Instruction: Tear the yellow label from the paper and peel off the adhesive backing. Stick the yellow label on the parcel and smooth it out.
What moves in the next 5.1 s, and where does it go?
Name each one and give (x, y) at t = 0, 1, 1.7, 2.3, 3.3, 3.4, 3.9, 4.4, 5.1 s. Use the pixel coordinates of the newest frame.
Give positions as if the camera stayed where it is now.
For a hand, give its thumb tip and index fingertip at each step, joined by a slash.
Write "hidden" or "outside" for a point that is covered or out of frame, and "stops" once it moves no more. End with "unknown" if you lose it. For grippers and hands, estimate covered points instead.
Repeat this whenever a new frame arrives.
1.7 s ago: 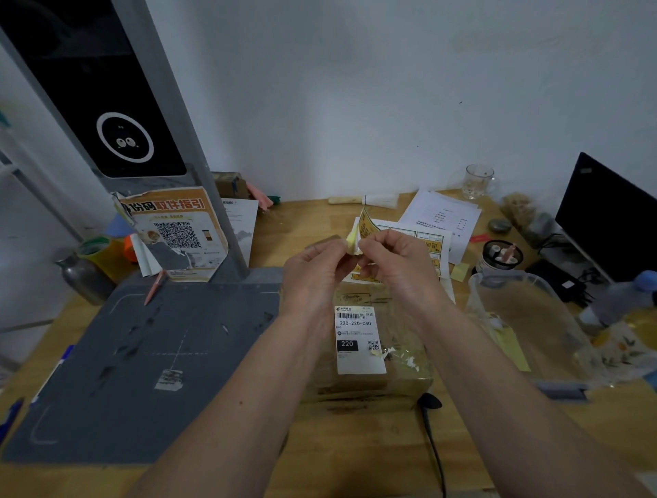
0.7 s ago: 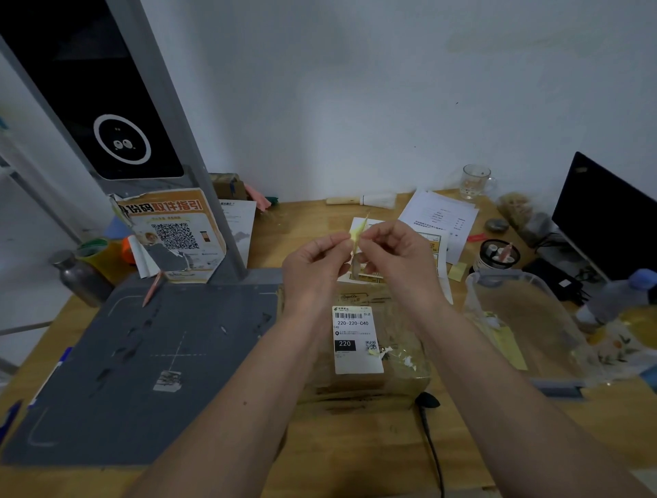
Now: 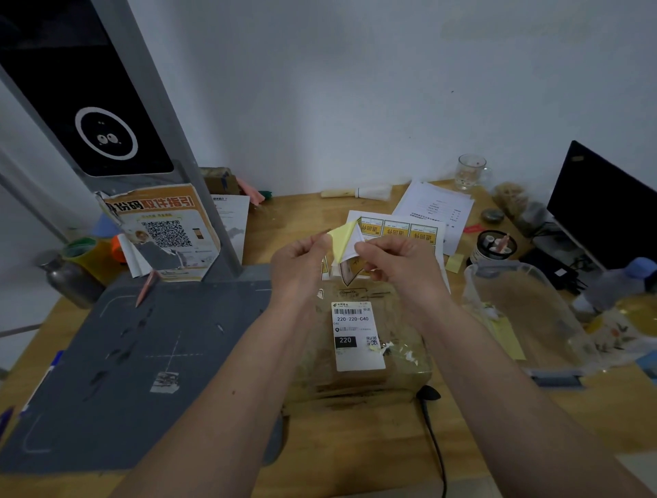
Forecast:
yellow printed return label: (354, 245) (308, 237) (340, 226) (463, 215) (600, 241) (597, 245) (553, 230) (461, 239) (335, 253)
pale yellow backing paper: (341, 239) (292, 233) (318, 228) (406, 216) (510, 294) (512, 300) (511, 355) stops
left hand: (328, 235)/(333, 236) (273, 241)/(275, 246) (301, 239)/(296, 233) (397, 225)/(389, 225) (509, 281)/(507, 281) (512, 288)/(504, 286) (560, 257)/(544, 248) (460, 250)/(456, 254) (322, 247)/(321, 253)
right hand: (355, 246)/(357, 250) (316, 247)/(319, 252) (349, 234)/(352, 240) (480, 223)/(480, 227) (607, 253)/(607, 253) (605, 257)/(606, 254) (556, 241)/(551, 248) (456, 249)/(449, 253) (365, 228)/(366, 240)

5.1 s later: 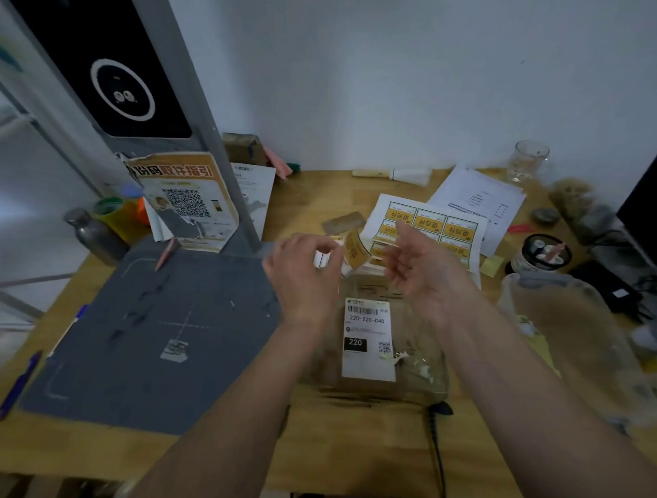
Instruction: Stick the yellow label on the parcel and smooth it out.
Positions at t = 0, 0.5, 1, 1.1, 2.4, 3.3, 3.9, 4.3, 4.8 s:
yellow printed return label: (354, 249) (263, 230) (244, 242) (254, 245) (291, 290) (291, 290) (285, 291) stops
left hand: (341, 241)/(338, 248) (284, 242)/(277, 245) (271, 252)/(269, 266) (264, 255)/(264, 268) (289, 296)/(289, 303) (290, 297)/(286, 306) (286, 293)/(278, 292) (302, 315)/(305, 299) (289, 307)/(293, 285)
right hand: (392, 225)/(391, 239) (309, 240)/(316, 255) (313, 262)/(306, 267) (321, 263)/(315, 268) (333, 295)/(343, 316) (322, 297)/(341, 314) (342, 283)/(347, 293) (307, 332)/(322, 311) (305, 316)/(323, 281)

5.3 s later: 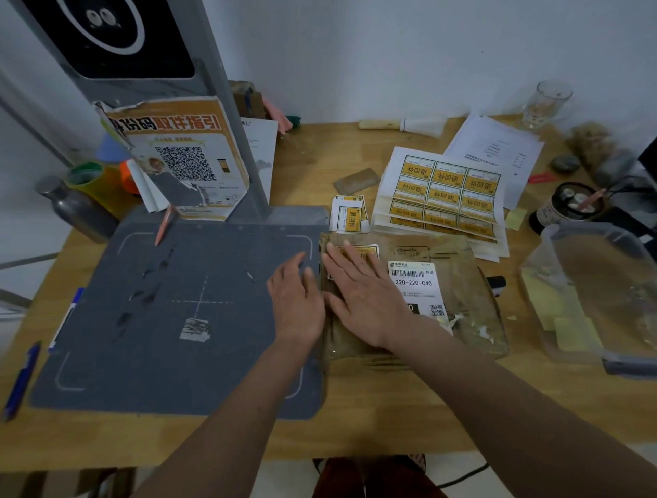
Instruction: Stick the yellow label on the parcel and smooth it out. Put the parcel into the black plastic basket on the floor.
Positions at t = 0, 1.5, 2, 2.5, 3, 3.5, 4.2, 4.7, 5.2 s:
yellow printed return label: (363, 253) (384, 255) (535, 169) outside hidden hidden hidden hidden hidden
taped brown cardboard parcel: (411, 297) (414, 292) (511, 222) outside outside hidden hidden hidden hidden
left hand: (305, 268)/(303, 253) (350, 252)/(322, 264) (424, 185)/(386, 192) outside outside unknown
right hand: (324, 290)/(322, 250) (472, 261)/(463, 275) (590, 217)/(566, 229) outside unknown

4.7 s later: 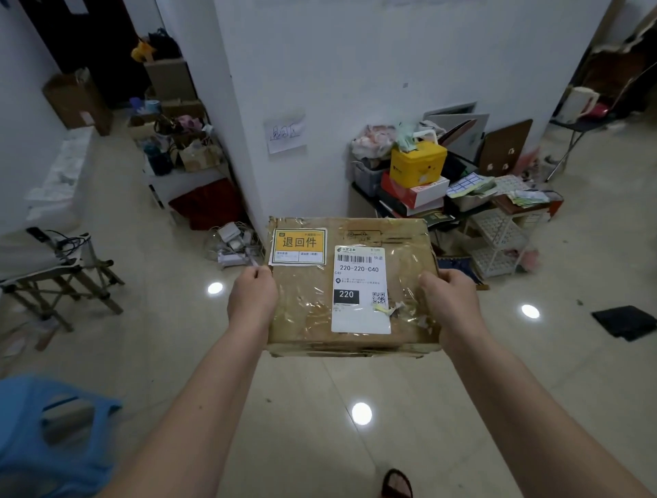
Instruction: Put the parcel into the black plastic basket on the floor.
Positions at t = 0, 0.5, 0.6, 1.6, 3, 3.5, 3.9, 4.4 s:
yellow printed return label: (299, 246) (330, 195) (330, 188) (312, 139) (290, 177) (296, 220) (300, 248) (302, 261)
taped brown cardboard parcel: (353, 285) (374, 217) (372, 210) (339, 151) (309, 182) (314, 223) (316, 249) (317, 262)
left hand: (260, 269)/(274, 271) (304, 217)/(312, 220) (306, 209)/(314, 214) (298, 152)/(304, 159) (282, 181)/(284, 187) (288, 227)/(290, 231) (295, 254)/(299, 257) (300, 266)/(299, 268)
right hand: (420, 280)/(417, 273) (420, 202)/(418, 198) (416, 195)/(415, 193) (366, 137)/(366, 138) (328, 174)/(329, 176) (330, 214)/(331, 214) (332, 242)/(331, 240) (332, 256)/(331, 256)

